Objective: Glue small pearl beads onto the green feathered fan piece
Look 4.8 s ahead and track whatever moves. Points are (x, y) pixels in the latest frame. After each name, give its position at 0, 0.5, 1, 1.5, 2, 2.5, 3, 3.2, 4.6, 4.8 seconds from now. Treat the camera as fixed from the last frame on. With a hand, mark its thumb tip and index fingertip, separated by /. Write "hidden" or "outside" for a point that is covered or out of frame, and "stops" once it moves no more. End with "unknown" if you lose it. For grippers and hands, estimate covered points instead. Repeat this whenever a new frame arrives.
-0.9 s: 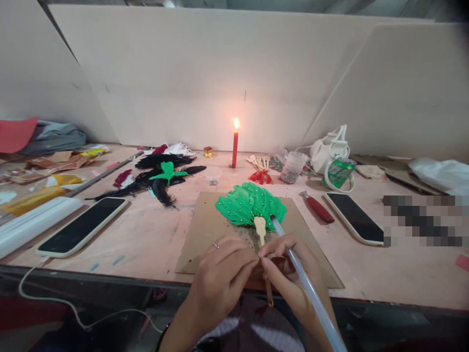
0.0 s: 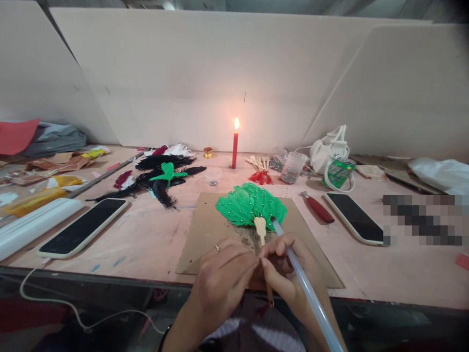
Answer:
translucent hot glue stick with blackened tip: (306, 284) (309, 284) (313, 284) (315, 286) (308, 286) (301, 286) (311, 284) (307, 282) hidden (287, 118)
left hand: (256, 259)/(263, 271) (258, 263)/(268, 269) (254, 266)/(265, 269) (254, 272)/(270, 268) (259, 270)/(273, 270) (258, 264)/(269, 270) (251, 255)/(259, 265) (251, 254)/(259, 266) (245, 251)/(255, 262) (244, 252)/(254, 262)
right hand: (257, 259)/(277, 257) (260, 256)/(282, 257) (265, 258)/(286, 260) (264, 258)/(283, 258) (261, 257)/(278, 256) (262, 257)/(277, 253) (268, 250)/(285, 251) (267, 249)/(283, 251) unknown

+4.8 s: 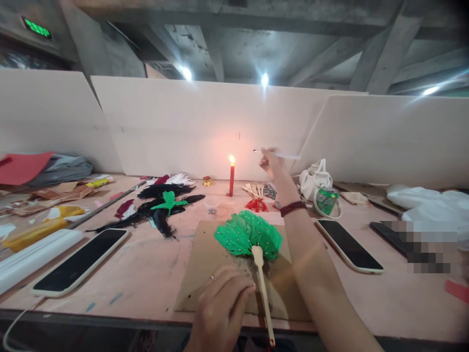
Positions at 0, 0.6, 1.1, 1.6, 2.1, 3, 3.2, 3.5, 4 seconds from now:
translucent hot glue stick with blackened tip: (278, 154) (254, 162) (254, 159) (335, 224) (324, 298) (328, 308) (329, 307) (333, 307) (338, 311)
small pearl bead: hidden hidden hidden (247, 281) (265, 287) (270, 288) stops
left hand: (246, 280)/(256, 291) (246, 280)/(257, 291) (245, 282)/(256, 292) (245, 278)/(246, 287) (269, 286)/(261, 295) (276, 288)/(263, 296) stops
right hand: (259, 146)/(258, 147) (245, 155)/(244, 155) (248, 150)/(245, 153) (289, 199)/(282, 207) (292, 279)/(293, 285) (287, 287)/(292, 293) stops

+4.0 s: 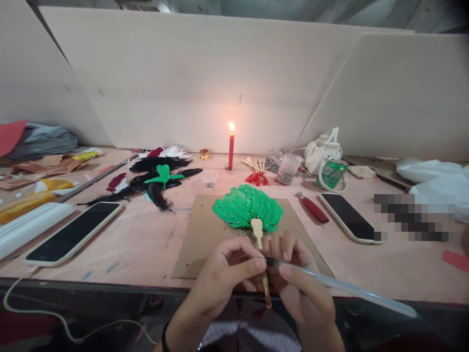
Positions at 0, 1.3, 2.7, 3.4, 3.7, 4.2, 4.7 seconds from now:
translucent hot glue stick with blackened tip: (341, 286) (341, 284) (345, 291) (325, 294) (329, 296) (330, 300) (333, 304)
small pearl bead: (265, 261) (265, 261) (271, 272) hidden hidden hidden hidden
left hand: (272, 261)/(256, 268) (271, 260)/(259, 268) (273, 268)/(269, 277) (279, 204)/(278, 208) (278, 209)/(272, 207) stops
right hand: (283, 263)/(288, 266) (285, 262)/(292, 267) (282, 251)/(290, 262) (249, 289)/(254, 278) (251, 288)/(255, 277) (249, 286)/(254, 276) (250, 283)/(255, 276)

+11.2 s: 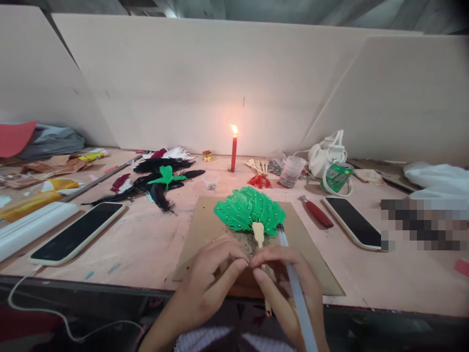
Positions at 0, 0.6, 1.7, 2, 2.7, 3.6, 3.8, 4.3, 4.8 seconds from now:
translucent hot glue stick with blackened tip: (298, 293) (290, 294) (280, 298) (274, 299) hidden (289, 290) stops
left hand: (247, 259)/(246, 277) (246, 257)/(242, 275) (242, 260)/(250, 273) (241, 256)/(247, 270) (246, 271)/(252, 271) (242, 266)/(251, 269) stops
right hand: (260, 267)/(258, 265) (255, 266)/(256, 265) (255, 261)/(254, 258) (254, 260)/(253, 262) unknown

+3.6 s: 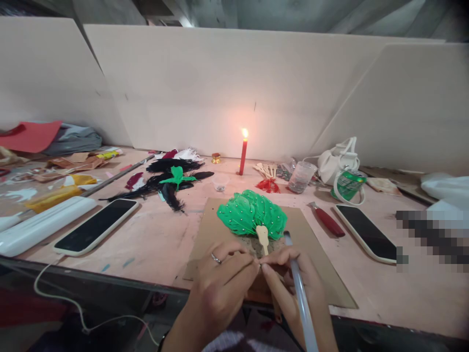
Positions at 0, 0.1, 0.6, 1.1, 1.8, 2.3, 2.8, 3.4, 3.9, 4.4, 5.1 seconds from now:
translucent hot glue stick with blackened tip: (300, 295) (299, 296) (297, 298) (300, 299) (421, 298) hidden hidden (359, 246) (337, 303) (342, 303) (345, 304)
small pearl bead: (260, 262) (259, 262) (262, 269) (260, 267) hidden hidden hidden (248, 258) (261, 270) (267, 279) (268, 281)
left hand: (254, 268)/(262, 272) (254, 267)/(262, 272) (256, 266)/(264, 279) (253, 265)/(260, 279) (241, 255)/(237, 280) (238, 254)/(234, 274) (245, 257)/(243, 275) (245, 256)/(247, 267) (261, 266)/(263, 278) (268, 277)/(270, 290) (272, 280)/(273, 292)
right hand: (265, 264)/(275, 269) (265, 263)/(274, 267) (260, 265)/(277, 266) (265, 266)/(279, 268) (327, 221)/(357, 223) unknown

